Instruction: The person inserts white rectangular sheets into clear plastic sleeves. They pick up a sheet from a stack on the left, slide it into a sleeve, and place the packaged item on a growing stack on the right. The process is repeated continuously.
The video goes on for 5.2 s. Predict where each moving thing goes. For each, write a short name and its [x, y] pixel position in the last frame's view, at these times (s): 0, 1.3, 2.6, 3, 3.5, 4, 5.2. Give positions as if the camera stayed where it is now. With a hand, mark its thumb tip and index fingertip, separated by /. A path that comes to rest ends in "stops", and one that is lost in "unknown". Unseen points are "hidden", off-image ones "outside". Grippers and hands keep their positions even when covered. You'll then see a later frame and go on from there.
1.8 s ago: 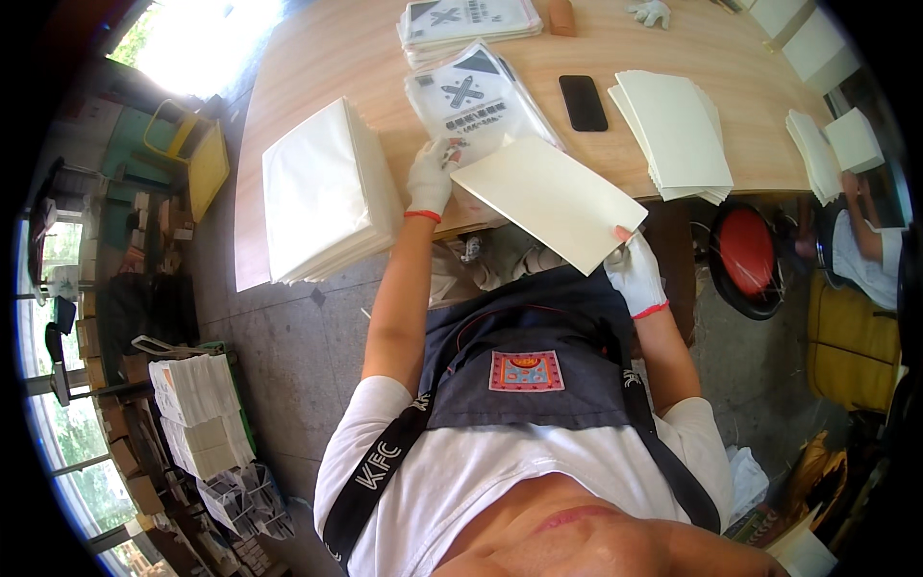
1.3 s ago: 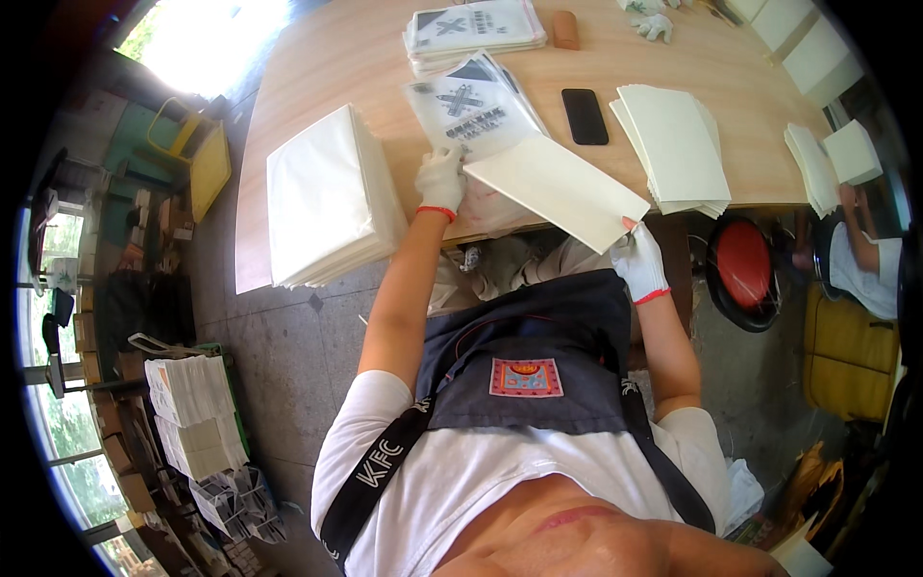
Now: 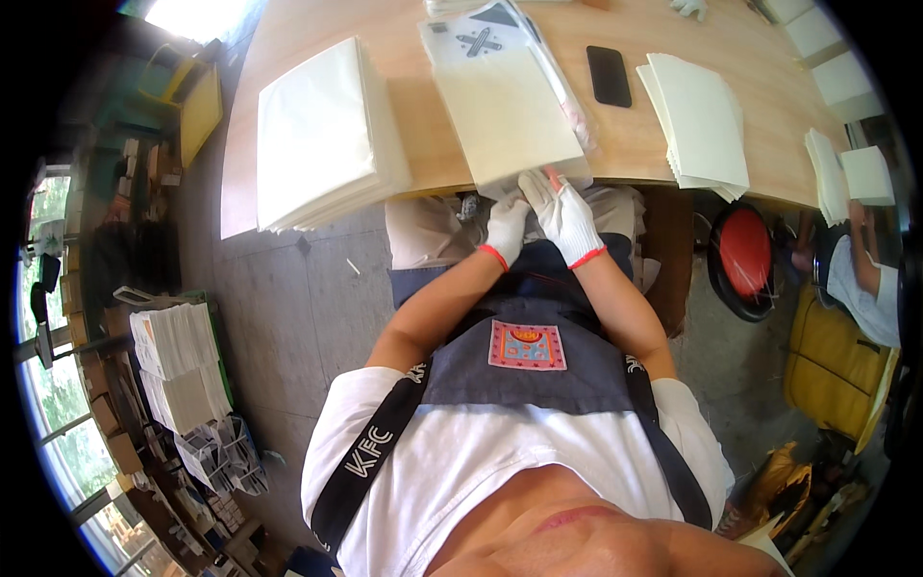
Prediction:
white rectangular sheet: [506, 115] [505, 121] [330, 103] [312, 128] stops
white rectangular sheet: [701, 120] [701, 120] [701, 120] [701, 120] [704, 127] [709, 117] [573, 160]
clear printed plastic sleeve: [502, 104] [501, 114] [330, 103] [312, 128] stops
left hand: [523, 203]/[529, 198] [462, 206]/[461, 201] [262, 200]/[263, 182] [266, 235]/[263, 219] [429, 217]/[436, 204] [494, 122]/[494, 110] [477, 136]/[491, 107]
right hand: [560, 175]/[544, 167] [660, 257]/[660, 259] [424, 136]/[423, 156] [458, 127]/[449, 150] [709, 178]/[696, 181] [731, 163]/[724, 158] [600, 221]/[592, 218]

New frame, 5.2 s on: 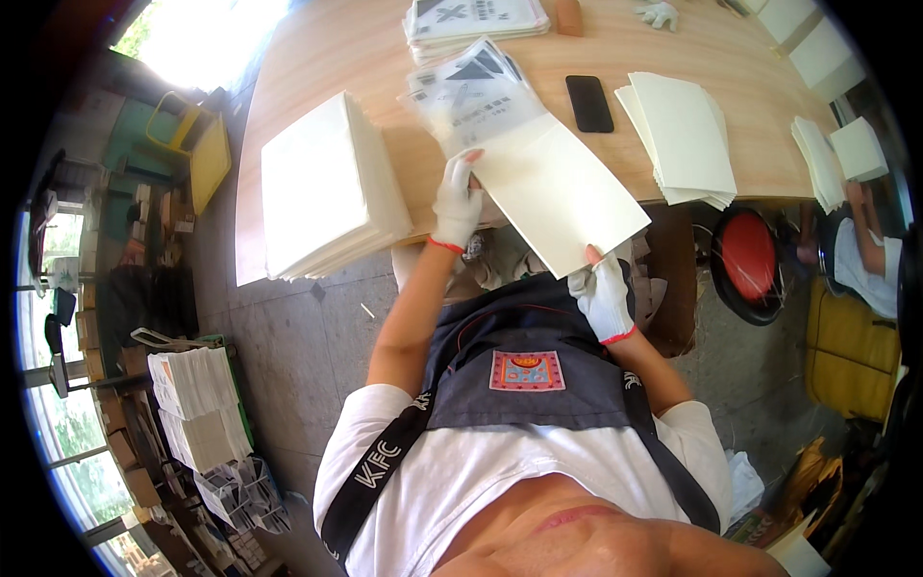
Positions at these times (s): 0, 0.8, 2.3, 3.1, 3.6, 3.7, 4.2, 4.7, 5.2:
white rectangular sheet: [557, 192] [517, 212] [516, 220] [496, 156] [495, 159] [493, 158] [491, 163] [484, 178] [410, 171]
clear printed plastic sleeve: [483, 123] [464, 157] [473, 162] [493, 147] [493, 154] [491, 152] [488, 157] [484, 178] [411, 171]
left hand: [469, 178]/[478, 149] [482, 220]/[496, 210] [483, 235]/[494, 226] [511, 243]/[521, 243] [470, 247]/[477, 245] [465, 247]/[471, 244] [465, 236]/[467, 230] [445, 233]/[443, 230] [361, 240]/[359, 233]
right hand: [593, 248]/[585, 245] [558, 271]/[554, 270] [547, 283]/[544, 281] [530, 208]/[522, 210] [488, 251]/[490, 238] [489, 254]/[490, 243] [637, 269]/[637, 252] [550, 215]/[557, 221] [495, 197]/[494, 212]

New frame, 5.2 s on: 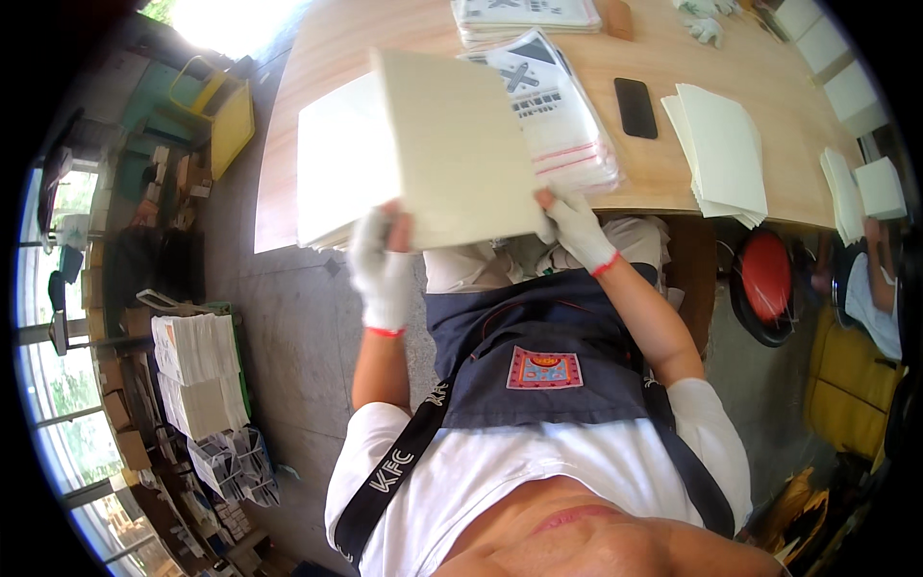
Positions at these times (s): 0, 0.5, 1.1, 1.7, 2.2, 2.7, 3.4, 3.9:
white rectangular sheet: [459, 150] [352, 149] stops
white rectangular sheet: [723, 146] [723, 146] [723, 151] [733, 137] [612, 194] [598, 196] [602, 193] [587, 201]
clear printed plastic sleeve: [459, 150] [352, 149] stops
clear printed plastic sleeve: [555, 115] [555, 115] [555, 115] [544, 117] [535, 109] [533, 106] [526, 111] [518, 124]
left hand: [402, 215]/[401, 208] [299, 243]/[286, 222] [462, 242]/[467, 233] [519, 157]/[518, 136] [495, 146]/[501, 136] [489, 147]/[508, 128] [489, 169]/[508, 146] [478, 171]/[482, 142]
right hand: [540, 187]/[537, 202] [469, 154]/[470, 171] [724, 197]/[712, 201] [747, 186]/[741, 181] [651, 234]/[645, 222] [649, 244]/[638, 244] [636, 245]/[631, 234] [623, 252]/[618, 248]

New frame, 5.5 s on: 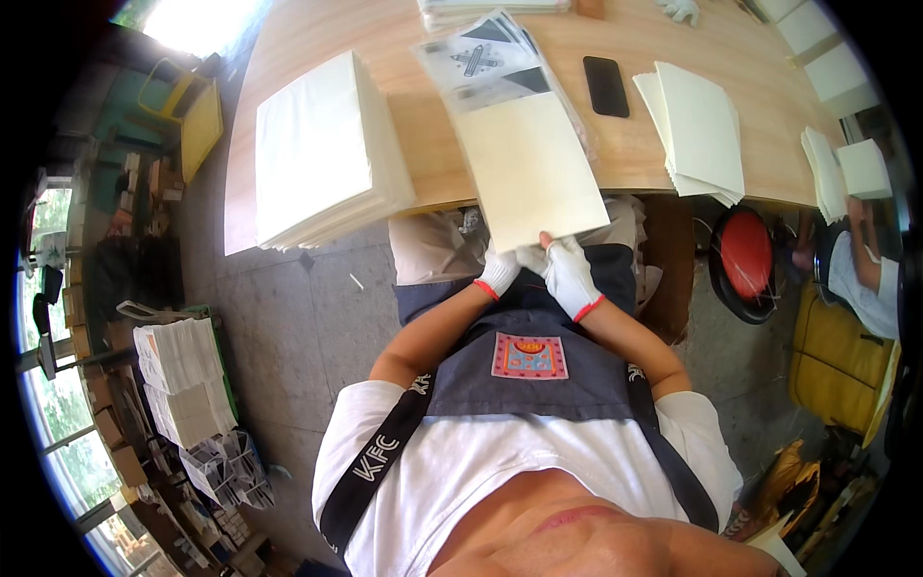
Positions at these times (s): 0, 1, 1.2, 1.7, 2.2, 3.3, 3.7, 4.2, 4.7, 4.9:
white rectangular sheet: [529, 170] [509, 133] [506, 134] [510, 133] [497, 153] [314, 139] stops
white rectangular sheet: [701, 125] [701, 125] [701, 125] [701, 125] [701, 125] [701, 125] [699, 131] [709, 123] [582, 185] [579, 170]
clear printed plastic sleeve: [500, 115] [506, 127] [501, 126] [507, 128] [497, 153] [314, 139] stops
left hand: [516, 228]/[517, 215] [471, 216]/[481, 215] [467, 223]/[475, 218] [486, 209]/[489, 203] [456, 208]/[452, 212] [310, 267]/[308, 255] [417, 237]/[420, 225] [496, 132]/[493, 119] [463, 133]/[470, 120] [461, 132]/[466, 124]
right hand: [548, 238]/[543, 230] [497, 223]/[497, 212] [578, 208]/[578, 205] [608, 219]/[609, 199] [576, 193]/[571, 204] [591, 155]/[582, 155] [698, 178]/[685, 175] [724, 166]/[719, 162] [647, 211]/[633, 195] [624, 215]/[620, 203]

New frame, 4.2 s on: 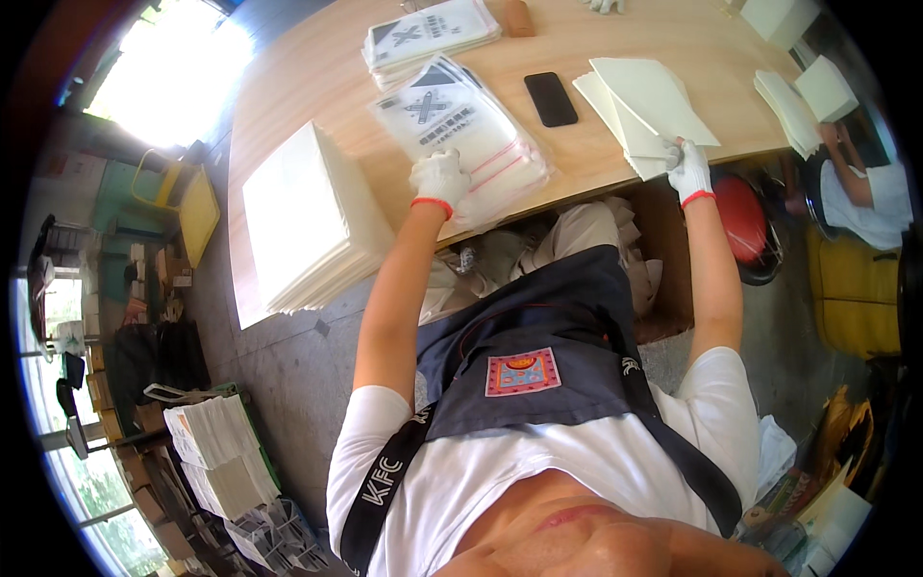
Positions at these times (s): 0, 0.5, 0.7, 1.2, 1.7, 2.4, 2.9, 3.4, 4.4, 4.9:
white rectangular sheet: [653, 101] [543, 199] [538, 186] [528, 186] [518, 215] [468, 167] [469, 166] [472, 170] [455, 193] [295, 212]
clear printed plastic sleeve: [457, 140] [446, 135] [442, 137] [444, 140] [450, 158] [467, 164] [467, 164] [470, 167] [456, 193] [296, 212]
left hand: [457, 172]/[452, 161] [429, 180]/[432, 167] [427, 180]/[429, 172] [440, 184]/[433, 164] [512, 214]/[509, 196] [503, 251]/[511, 246] [464, 251]/[472, 252] [451, 257]/[448, 251] [427, 247]/[421, 239] [257, 298]/[253, 282]
right hand: [681, 137]/[676, 135] [613, 204]/[597, 194] [594, 215]/[588, 205] [577, 231]/[569, 225] [566, 265]/[552, 261] [517, 227]/[506, 226] [478, 254]/[480, 245] [661, 271]/[663, 269] [532, 220]/[529, 226] [343, 216]/[361, 228]

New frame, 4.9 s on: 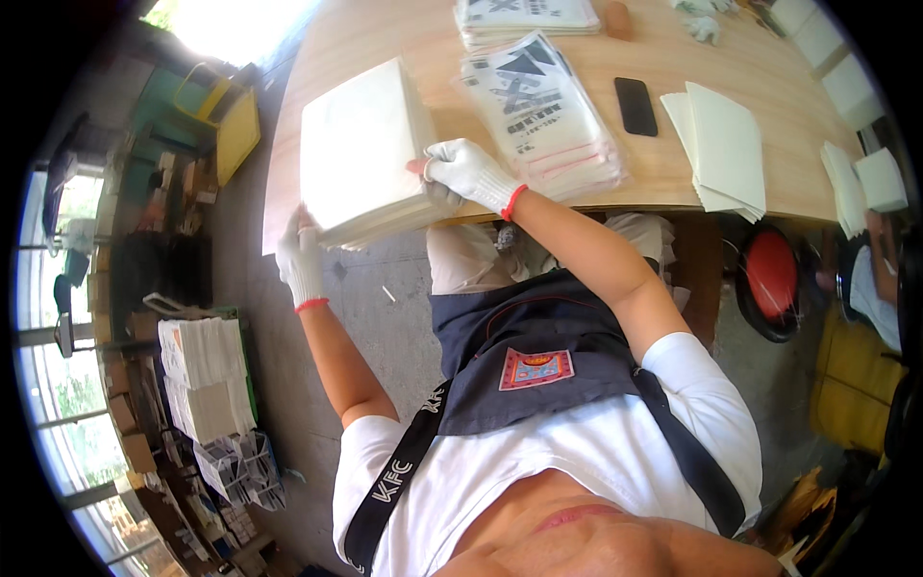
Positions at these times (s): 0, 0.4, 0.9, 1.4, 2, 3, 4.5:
white rectangular sheet: [727, 144] [727, 144] [724, 144] [700, 134] [618, 206] [595, 194] [548, 148]
clear printed plastic sleeve: [542, 118] [542, 118] [542, 118] [543, 118] [534, 119] [525, 128] [543, 141]
left hand: [296, 224]/[294, 207] [371, 277]/[367, 264] [529, 185]/[535, 175] [527, 150]/[525, 133] [520, 163]/[523, 151] [549, 166]/[551, 149] [505, 228]/[514, 229]
right hand: [415, 160]/[430, 177] [663, 177]/[657, 174] [726, 184]/[718, 180] [730, 199]/[721, 192] [669, 241]/[656, 227] [629, 260]/[618, 251] [531, 240]/[531, 228]

